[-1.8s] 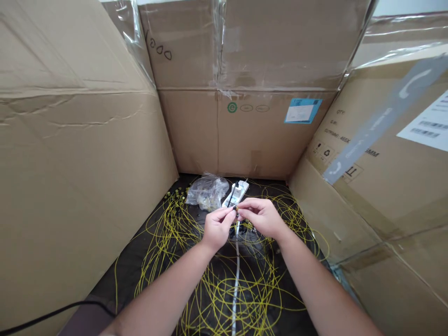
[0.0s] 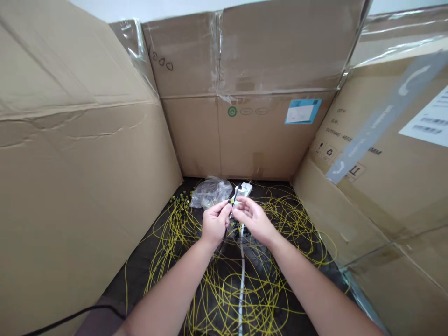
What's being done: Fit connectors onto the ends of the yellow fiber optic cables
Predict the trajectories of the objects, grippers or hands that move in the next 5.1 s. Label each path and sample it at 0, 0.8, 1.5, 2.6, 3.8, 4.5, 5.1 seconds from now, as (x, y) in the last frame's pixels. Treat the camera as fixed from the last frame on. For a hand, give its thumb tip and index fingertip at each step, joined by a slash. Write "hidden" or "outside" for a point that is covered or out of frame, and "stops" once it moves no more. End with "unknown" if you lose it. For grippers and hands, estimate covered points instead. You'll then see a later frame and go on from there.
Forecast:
yellow fiber optic cable: (231, 211) (218, 264) (188, 214) hidden hidden hidden hidden
yellow fiber optic cable: hidden hidden hidden (271, 207) (294, 179) (270, 194) (246, 183)
small black connector: (231, 203) (204, 194) (186, 188) hidden hidden hidden hidden
right hand: (233, 214)/(234, 201) outside (269, 222)/(263, 214) (272, 209)/(272, 210) (304, 177)/(303, 173) (274, 192)/(266, 189) (273, 194)/(271, 197)

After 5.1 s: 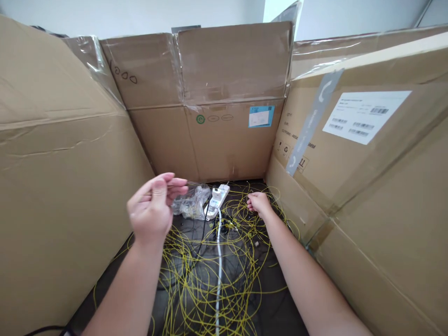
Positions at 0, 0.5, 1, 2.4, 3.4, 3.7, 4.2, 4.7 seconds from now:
yellow fiber optic cable: (217, 185) (180, 185) (197, 199) (227, 243) (226, 240) (225, 240) (224, 248) (223, 248)
left hand: (165, 179)/(172, 176) (126, 175)/(137, 173) (160, 209)/(147, 213) (229, 240)/(235, 249) (226, 242)/(229, 256) (224, 239)/(226, 254) (226, 239)/(234, 244) (227, 240)/(235, 247)
right hand: (247, 193)/(246, 196) (249, 188)/(248, 194) (235, 189)/(236, 197) (230, 233)/(225, 235) (229, 230)/(230, 234) (229, 231)/(229, 232) (232, 227)/(229, 226) (229, 230)/(226, 231)

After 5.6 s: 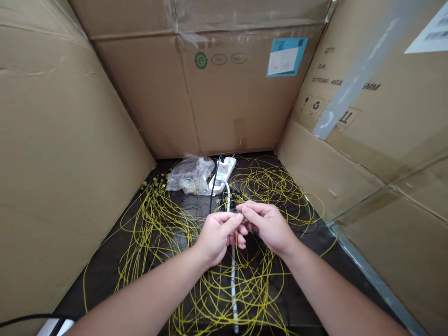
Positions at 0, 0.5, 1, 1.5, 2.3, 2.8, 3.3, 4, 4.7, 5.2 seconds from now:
yellow fiber optic cable: (237, 231) (234, 231) (240, 221) (243, 223) (240, 218) (240, 219) (246, 224) (248, 229) (240, 217) (236, 215)
left hand: (242, 215)/(246, 225) (239, 213)/(246, 222) (243, 218)/(242, 233) (249, 226)/(248, 235) (244, 220)/(242, 226) (242, 219)/(241, 225) (245, 225)/(245, 229) (248, 229)/(248, 232) (242, 218)/(240, 221) (238, 212)/(238, 215)
right hand: (242, 209)/(235, 212) (240, 209)/(239, 225) (244, 211)/(247, 219) (245, 218)/(253, 227) (243, 213)/(248, 224) (243, 212)/(245, 220) (244, 207)/(240, 208) (238, 208)/(238, 208) (243, 204)/(240, 197) (244, 205)/(240, 199)

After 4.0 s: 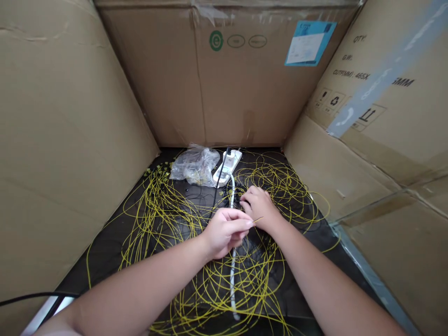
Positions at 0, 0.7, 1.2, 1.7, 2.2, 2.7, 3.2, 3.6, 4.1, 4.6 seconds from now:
yellow fiber optic cable: (253, 222) (246, 210) (242, 207) (241, 207) (240, 206) (243, 208) (241, 207) stops
small black connector: hidden (249, 196) (248, 199) (246, 201) (242, 205) (245, 206) (244, 202) (246, 201) (244, 202) (242, 203)
left hand: (254, 222)/(253, 225) (248, 211)/(245, 214) (245, 205)/(244, 207) (244, 206)/(243, 205) (243, 205)/(243, 205) (244, 206)/(244, 210) (242, 202)/(242, 210) stops
right hand: (242, 202)/(241, 202) (250, 198)/(246, 191) (251, 198)/(247, 193) (249, 198)/(246, 199) (244, 203)/(243, 204) (247, 204)/(247, 208) (249, 201)/(245, 202) (249, 199)/(246, 192) (248, 201)/(244, 195) (244, 202)/(241, 195)

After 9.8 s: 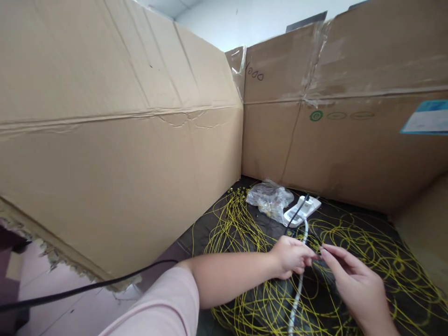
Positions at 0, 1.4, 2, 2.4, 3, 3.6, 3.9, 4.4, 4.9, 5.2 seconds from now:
yellow fiber optic cable: (314, 255) (314, 248) (311, 249) (311, 249) (311, 249) (311, 250) (312, 249) (312, 250) (316, 250) (328, 234)
small black connector: (318, 252) (320, 244) (317, 245) (315, 245) (318, 244) (318, 244) (318, 243) (319, 244) (322, 244) (333, 226)
left hand: (322, 254)/(317, 258) (323, 250)/(316, 251) (318, 250)/(314, 252) (318, 251)/(312, 253) (318, 249)/(312, 252) (318, 248)/(315, 252) (321, 250)/(315, 254) (322, 251)/(316, 253) (329, 252)/(320, 256) (343, 237)/(341, 236)
right hand: (321, 252)/(323, 246) (327, 246)/(322, 243) (321, 247)/(319, 245) (319, 248)/(316, 245) (324, 245)/(320, 243) (323, 245)/(327, 238) (322, 245)/(326, 238) (324, 247)/(329, 238) (328, 246)/(325, 243) (335, 225)/(334, 224)

